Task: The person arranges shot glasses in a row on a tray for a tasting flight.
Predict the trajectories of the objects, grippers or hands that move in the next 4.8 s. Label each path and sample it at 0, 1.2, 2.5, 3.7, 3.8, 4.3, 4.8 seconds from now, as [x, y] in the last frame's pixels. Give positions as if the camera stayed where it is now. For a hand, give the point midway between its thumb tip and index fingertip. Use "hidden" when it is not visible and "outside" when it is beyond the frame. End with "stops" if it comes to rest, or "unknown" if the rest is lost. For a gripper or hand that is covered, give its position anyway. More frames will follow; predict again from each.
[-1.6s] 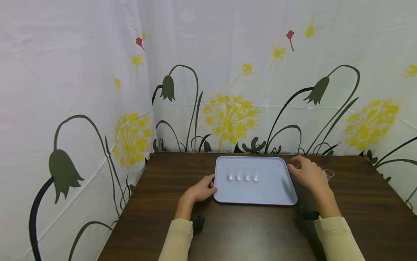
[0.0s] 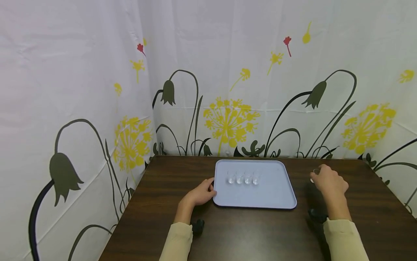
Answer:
clear shot glass: [315, 175] [310, 173] [298, 171] [274, 174] [272, 175] [267, 178] [265, 178]
right hand: [307, 171] [303, 173] [288, 170] [263, 171] [262, 171] [258, 175] [256, 175]

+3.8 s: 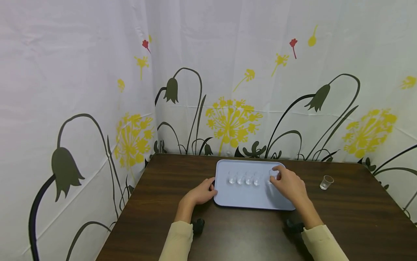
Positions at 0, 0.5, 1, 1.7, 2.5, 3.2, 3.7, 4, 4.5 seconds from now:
clear shot glass: [274, 176] [268, 179] [266, 179] stops
right hand: [263, 173] [259, 176] [257, 176] [257, 176] [265, 175] [292, 168] [305, 170] [308, 172] [308, 175]

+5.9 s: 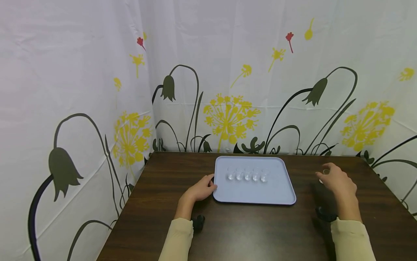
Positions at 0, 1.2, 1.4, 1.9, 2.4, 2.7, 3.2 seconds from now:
clear shot glass: [324, 175] [325, 175] [320, 173] [300, 168] [282, 170] [278, 173] hidden
right hand: [312, 169] [313, 170] [309, 168] [287, 165] [270, 168] [265, 171] unknown

